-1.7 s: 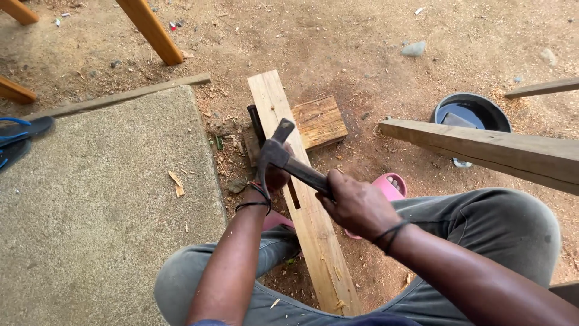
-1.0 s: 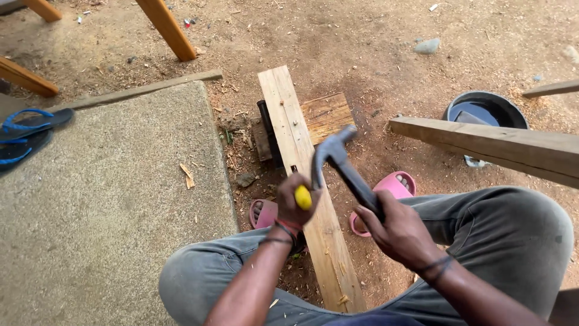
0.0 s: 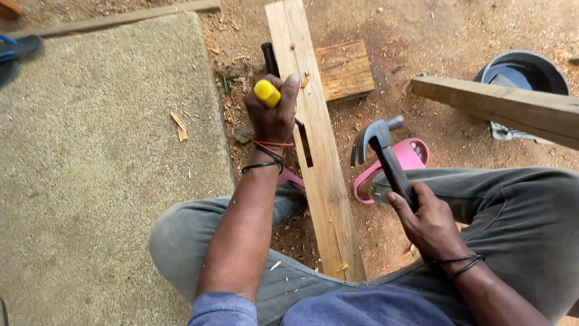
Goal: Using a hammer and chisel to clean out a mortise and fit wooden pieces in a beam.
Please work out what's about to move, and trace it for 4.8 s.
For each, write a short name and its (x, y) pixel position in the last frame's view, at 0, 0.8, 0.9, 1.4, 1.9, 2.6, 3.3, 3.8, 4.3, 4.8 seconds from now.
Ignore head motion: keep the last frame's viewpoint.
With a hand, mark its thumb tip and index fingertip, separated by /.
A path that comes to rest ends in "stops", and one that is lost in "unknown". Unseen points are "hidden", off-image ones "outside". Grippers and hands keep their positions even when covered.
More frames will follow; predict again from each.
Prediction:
claw hammer: (389, 165) (387, 165) (386, 166) (380, 155) (310, 113) (319, 119) (323, 131) (323, 143) (323, 126) (321, 113)
yellow-handled narrow chisel: (273, 100) (273, 92) (275, 93) (278, 93) hidden hidden (300, 102) (301, 112) hidden hidden
left hand: (292, 77)/(288, 95) (293, 70)/(287, 90) (297, 73)/(291, 90) (303, 77)/(293, 90) (309, 89)/(298, 82) (316, 93)/(315, 86) (316, 97)/(305, 99) (321, 97)/(313, 91) (319, 103)/(315, 96) (316, 100)/(307, 99)
right hand: (391, 196)/(405, 193) (388, 198)/(401, 196) (387, 198)/(400, 196) (384, 190)/(401, 186) (341, 164)/(368, 135) (347, 161)/(376, 145) (350, 168)/(376, 151) (345, 180)/(371, 166) (351, 164)/(378, 144) (345, 161)/(373, 136)

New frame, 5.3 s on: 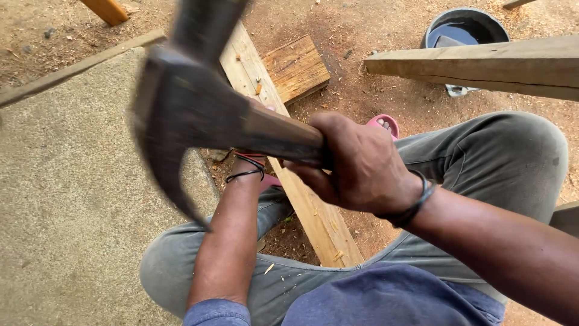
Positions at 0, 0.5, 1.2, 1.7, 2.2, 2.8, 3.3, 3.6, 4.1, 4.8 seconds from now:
claw hammer: (253, 129) (243, 128) (275, 140) (282, 144) (349, 147) (337, 164) (338, 162) (328, 147) (291, 134) (291, 143)
yellow-handled narrow chisel: hidden (253, 115) (256, 122) (260, 140) (264, 160) (246, 112) (255, 116) (254, 118) hidden hidden
left hand: (271, 114)/(265, 116) (274, 114)/(266, 121) (275, 118)/(267, 122) (277, 122)/(272, 121) (280, 142)/(272, 153) (266, 105)/(259, 114) (275, 103)/(264, 114) (274, 104)/(266, 114) (264, 117)/(266, 112) (279, 109)/(275, 118)
right hand: (293, 166)/(313, 127) (290, 172)/(308, 137) (298, 164)/(315, 144) (300, 168)/(319, 152) (351, 175)/(363, 177) (343, 192)/(354, 192) (342, 183)/(354, 190) (340, 175)/(350, 162) (322, 173)/(337, 141) (321, 176)/(336, 147)

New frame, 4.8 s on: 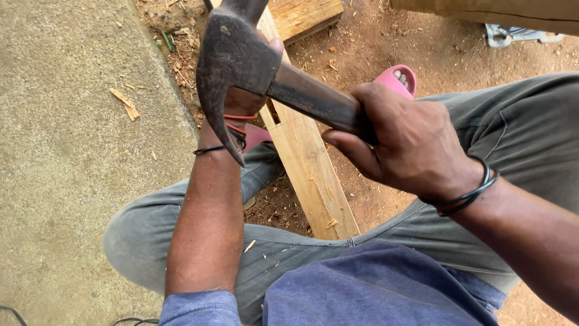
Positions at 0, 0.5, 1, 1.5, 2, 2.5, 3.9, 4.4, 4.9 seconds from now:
claw hammer: (294, 89) (289, 88) (283, 88) (288, 87) (288, 87) (310, 88) (303, 83) (301, 89) (301, 93)
yellow-handled narrow chisel: hidden hidden (260, 54) (256, 62) (253, 69) (249, 76) hidden hidden hidden
left hand: (281, 43)/(276, 54) (277, 48)/(269, 55) (275, 43)/(270, 50) (277, 47)/(271, 51) (272, 64)/(271, 57) (280, 62)/(280, 61) (289, 40)/(278, 50) (286, 44)/(277, 56) (288, 52)/(276, 57)
right hand: (330, 136)/(354, 98) (316, 132)/(343, 101) (310, 130)/(340, 104) (318, 130)/(348, 110) (316, 129)/(345, 108) (326, 133)/(348, 115) (328, 129)/(357, 109) (323, 133)/(350, 109) (323, 130)/(350, 110)

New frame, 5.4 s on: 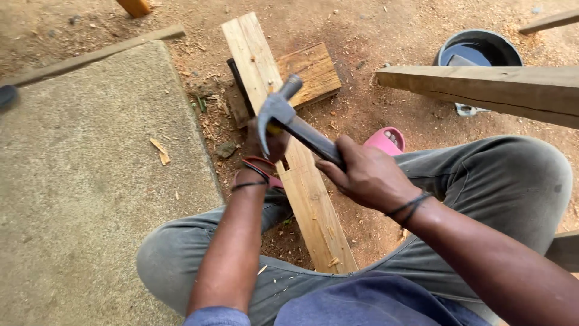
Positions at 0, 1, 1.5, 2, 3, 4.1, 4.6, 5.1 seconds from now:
claw hammer: (308, 135) hidden hidden (333, 206) stops
yellow-handled narrow chisel: (273, 129) (115, 125) (133, 110) (218, 104) (255, 104) (246, 89) (259, 100) (249, 85)
left hand: (290, 122)/(286, 118) (115, 118)/(106, 116) (131, 113)/(131, 105) (235, 86)/(221, 91) (267, 84)/(257, 99) (256, 68)/(250, 80) (269, 85)/(260, 95) (268, 85)/(265, 91)

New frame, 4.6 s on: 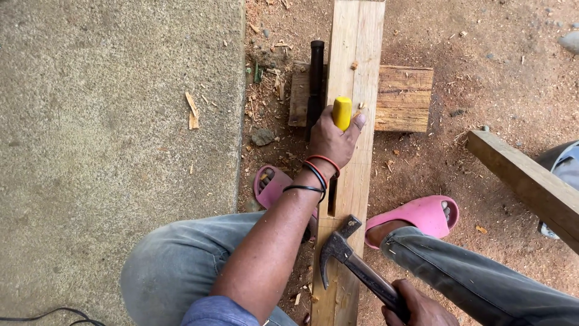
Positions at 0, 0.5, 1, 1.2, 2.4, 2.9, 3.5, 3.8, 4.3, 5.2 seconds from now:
claw hammer: (365, 273) (363, 273) (362, 276) (359, 274) hidden hidden (359, 259) (385, 265) (476, 290) (464, 282)
yellow-handled narrow chisel: (341, 124) (350, 119) (318, 135) (358, 159) (381, 110) stops
dark-handled wide chisel: (316, 86) (316, 86) (316, 86) (316, 86) (316, 86) (310, 86) (251, 77) (282, 149) (379, 238) (367, 195)
left hand: (364, 114)/(344, 115) (373, 132)/(362, 132) (336, 144)/(331, 132) (369, 160)/(362, 144) (404, 134)/(417, 118) (310, 84)/(303, 78) (267, 48)/(260, 38) (256, 93)/(288, 74) (412, 249)/(400, 234) (389, 202)/(378, 199)

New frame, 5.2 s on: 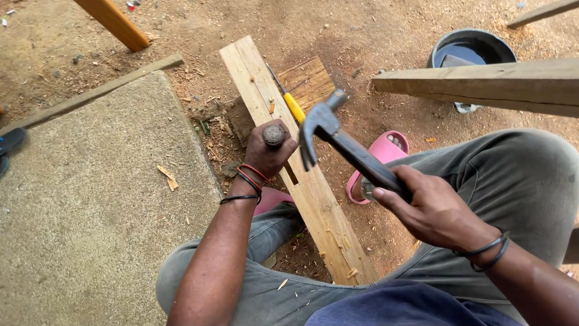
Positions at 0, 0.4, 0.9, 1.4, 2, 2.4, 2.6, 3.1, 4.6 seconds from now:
claw hammer: (353, 152) (295, 151) (278, 122) (287, 122) (337, 131) (324, 135) (319, 140) (305, 175) (322, 171)
dark-handled wide chisel: (276, 145) (273, 144) (269, 142) (265, 141) (307, 182) (287, 162) (281, 159) hidden hidden
left hand: (294, 142)/(286, 144) (287, 144)/(283, 139) (282, 145)/(282, 131) (285, 140)/(285, 137) (302, 161)/(294, 163) (304, 161)/(297, 164) (299, 160)/(297, 157) (301, 166)/(297, 166) (302, 164)/(289, 170)
right hand: (372, 192)/(388, 187) (333, 188)/(350, 170) (331, 185)/(346, 144) (326, 181)/(347, 158) (361, 185)/(377, 154) (356, 190)/(372, 160) (356, 198)/(372, 162) (338, 206)/(357, 190) (367, 203)/(376, 176)

